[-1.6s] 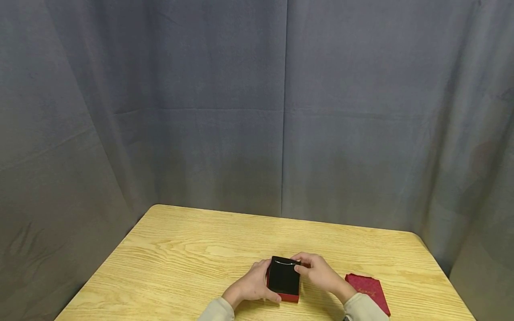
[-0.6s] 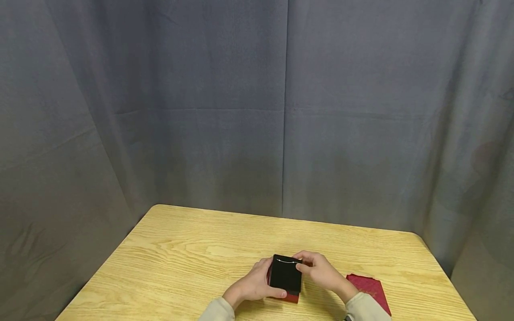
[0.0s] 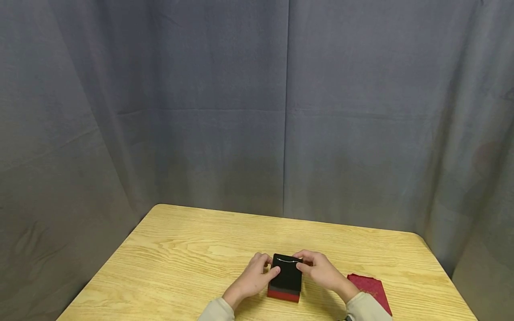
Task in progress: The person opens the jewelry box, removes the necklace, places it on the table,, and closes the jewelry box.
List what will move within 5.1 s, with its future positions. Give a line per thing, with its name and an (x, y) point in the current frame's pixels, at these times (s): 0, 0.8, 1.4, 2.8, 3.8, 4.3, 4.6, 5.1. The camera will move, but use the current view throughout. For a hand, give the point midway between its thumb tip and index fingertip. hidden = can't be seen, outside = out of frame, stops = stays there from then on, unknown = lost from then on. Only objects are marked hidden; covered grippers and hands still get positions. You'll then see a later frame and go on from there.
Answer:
right hand: (293, 256) (293, 254) (292, 254) (293, 253) (297, 249) (298, 248) stops

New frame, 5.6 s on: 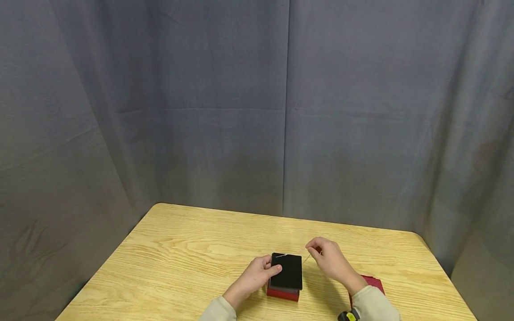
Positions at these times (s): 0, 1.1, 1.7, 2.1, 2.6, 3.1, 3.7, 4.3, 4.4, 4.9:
thin silver pendant necklace: (296, 251) (308, 246) (313, 246) (316, 247) (318, 248) (320, 248) (321, 247) (323, 247) stops
right hand: (305, 244) (319, 236) (326, 234) (331, 236) (337, 239) (341, 238) (345, 236) (347, 233) stops

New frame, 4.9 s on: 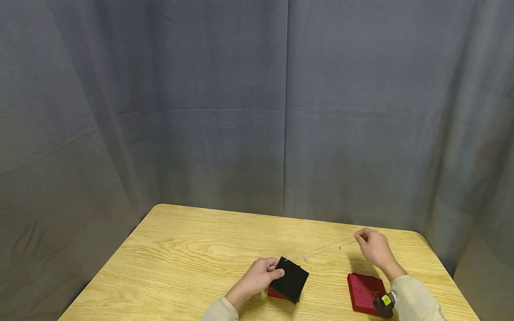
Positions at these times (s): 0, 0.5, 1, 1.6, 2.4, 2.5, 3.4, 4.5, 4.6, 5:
thin silver pendant necklace: (327, 246) (329, 246) (332, 246) (361, 242) (362, 239) (365, 238) (354, 249) (352, 254) stops
right hand: (351, 231) (352, 230) (355, 230) (371, 233) (347, 244) (344, 246) (327, 259) (315, 255) (312, 254) (304, 248)

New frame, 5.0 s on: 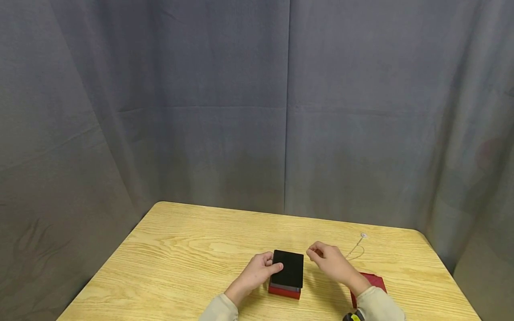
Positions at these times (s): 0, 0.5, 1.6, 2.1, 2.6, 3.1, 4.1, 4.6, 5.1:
right hand: (305, 246) (295, 249) (296, 251) (298, 251) (298, 251) (296, 255) (290, 258) stops

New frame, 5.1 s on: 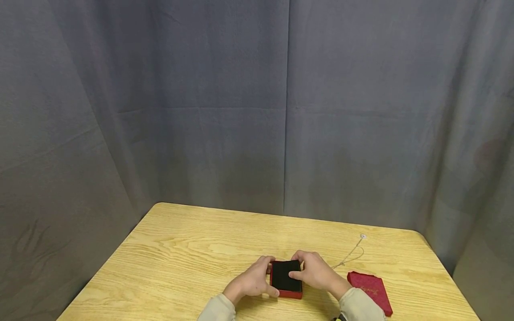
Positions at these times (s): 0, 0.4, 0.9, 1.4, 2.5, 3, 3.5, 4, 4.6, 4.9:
right hand: (289, 262) (289, 263) (290, 263) (290, 268) (286, 274) (287, 274) (293, 266) (310, 265) (331, 263) (342, 265)

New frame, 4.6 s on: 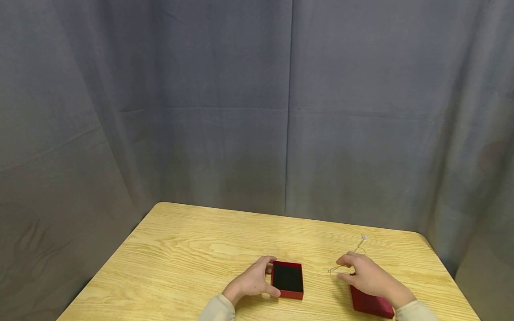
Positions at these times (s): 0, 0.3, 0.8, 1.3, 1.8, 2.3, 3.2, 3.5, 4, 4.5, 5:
red jewelry box lid with gold lettering: (370, 299) (370, 299) (370, 299) (370, 299) (370, 294) (369, 293) (356, 281) (349, 277) (336, 274) (324, 273) (313, 273)
right hand: (332, 263) (343, 266) (358, 274) (362, 282) (365, 286) (366, 289) (353, 278) (346, 274) (336, 270) (324, 268) (314, 268)

